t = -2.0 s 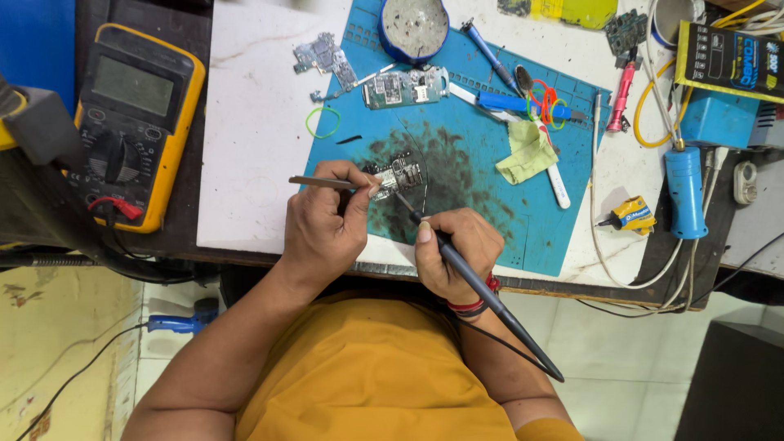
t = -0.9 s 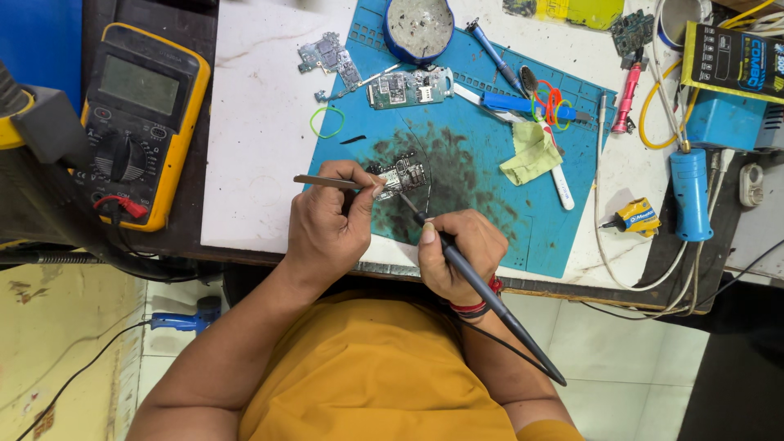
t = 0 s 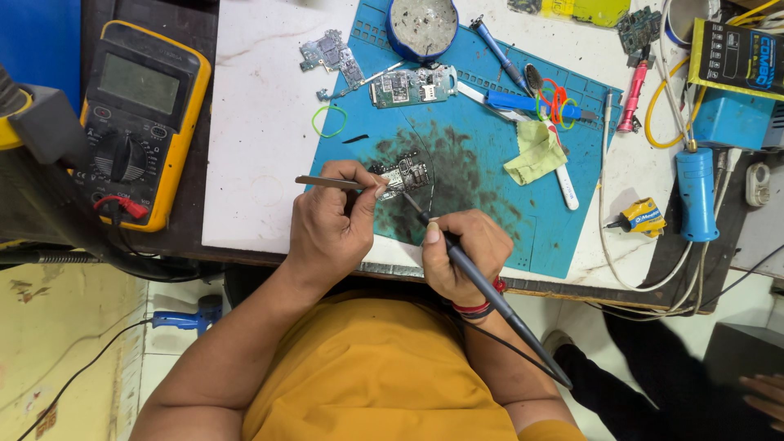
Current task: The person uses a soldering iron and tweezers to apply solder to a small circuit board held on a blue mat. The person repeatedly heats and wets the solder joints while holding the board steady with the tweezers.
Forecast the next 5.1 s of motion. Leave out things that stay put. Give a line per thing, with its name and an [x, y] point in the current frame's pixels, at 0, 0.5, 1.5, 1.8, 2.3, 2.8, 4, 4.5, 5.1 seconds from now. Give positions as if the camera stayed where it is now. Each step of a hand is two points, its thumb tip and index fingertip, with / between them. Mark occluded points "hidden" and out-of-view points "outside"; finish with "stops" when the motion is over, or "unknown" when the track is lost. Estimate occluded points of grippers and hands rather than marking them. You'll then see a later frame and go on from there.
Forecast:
grey-blue soldering iron: [474, 274] [473, 277] [471, 275] [472, 277] [469, 275] [468, 278] [464, 276] [462, 263] [444, 229]
right hand: [433, 222]/[441, 228] [432, 222]/[438, 228] [430, 221]/[437, 224] [431, 223]/[437, 227] [428, 221]/[435, 224] [428, 222]/[433, 225] [427, 225]/[432, 226] [432, 216]/[437, 203] [418, 202]/[445, 173]

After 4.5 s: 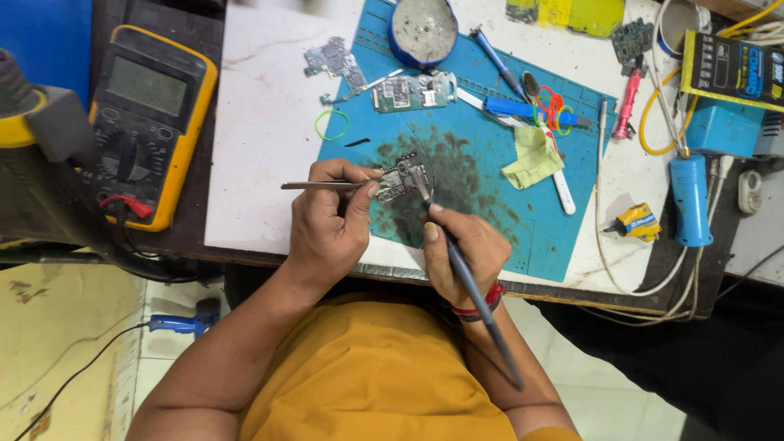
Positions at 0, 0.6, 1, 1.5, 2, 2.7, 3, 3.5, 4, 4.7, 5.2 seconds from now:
grey-blue soldering iron: [461, 266] [443, 232] [486, 266] [482, 265] [481, 268] [479, 268] [481, 269] [478, 274] stops
metal tweezers: [330, 185] [337, 184] [345, 190] [346, 189] [344, 189] [345, 188] [331, 168] [347, 179] stops
right hand: [431, 220]/[436, 207] [418, 205]/[444, 177] [448, 224]/[452, 229] [442, 220]/[447, 225] [439, 221]/[446, 226] [440, 223]/[443, 226] [446, 230]/[451, 226] [439, 230]/[445, 230] stops

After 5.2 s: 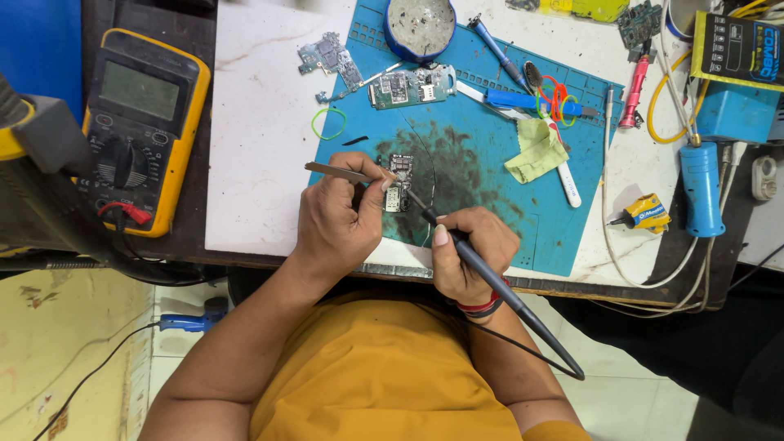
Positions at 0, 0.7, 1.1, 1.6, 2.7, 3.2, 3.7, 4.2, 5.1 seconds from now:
grey-blue soldering iron: [483, 271] [482, 270] [482, 270] [485, 270] [492, 245] [479, 269] stops
right hand: [440, 224]/[446, 225] [441, 225]/[447, 226] [441, 226]/[447, 227] [445, 224]/[449, 225] [468, 211]/[490, 190] [439, 225]/[444, 224] [434, 221]/[440, 221] stops

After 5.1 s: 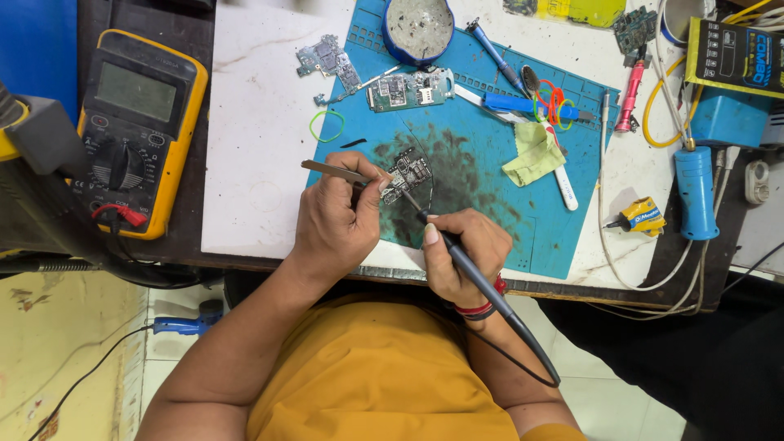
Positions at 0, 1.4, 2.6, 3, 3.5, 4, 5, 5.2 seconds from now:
grey-blue soldering iron: [473, 272] [490, 263] stops

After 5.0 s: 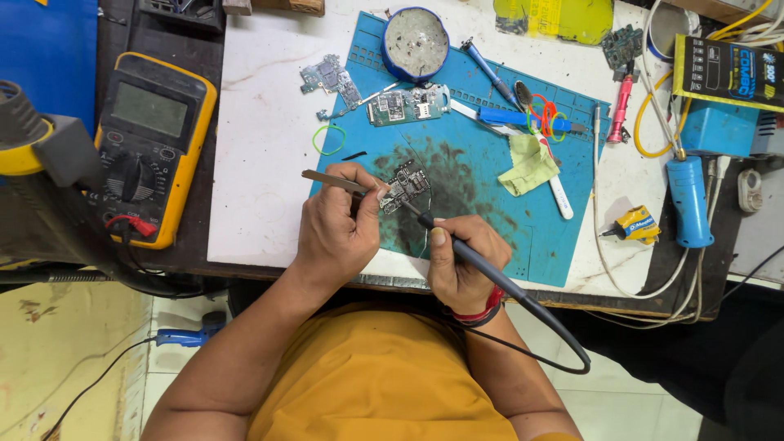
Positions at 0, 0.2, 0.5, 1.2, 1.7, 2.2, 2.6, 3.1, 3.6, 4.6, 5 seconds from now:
grey-blue soldering iron: [488, 269] [487, 270] [486, 271] [489, 269] [488, 264] [426, 240] [472, 288] [463, 284] [463, 283] [446, 248] [479, 273]
right hand: [435, 224]/[442, 224] [436, 224]/[443, 226] [434, 225]/[441, 227] [437, 223]/[444, 224] [447, 223]/[451, 219] [417, 212]/[423, 183] [432, 249]/[435, 237] [423, 243]/[426, 236] [423, 242]/[425, 234] [427, 215]/[437, 195] [439, 237]/[444, 231]

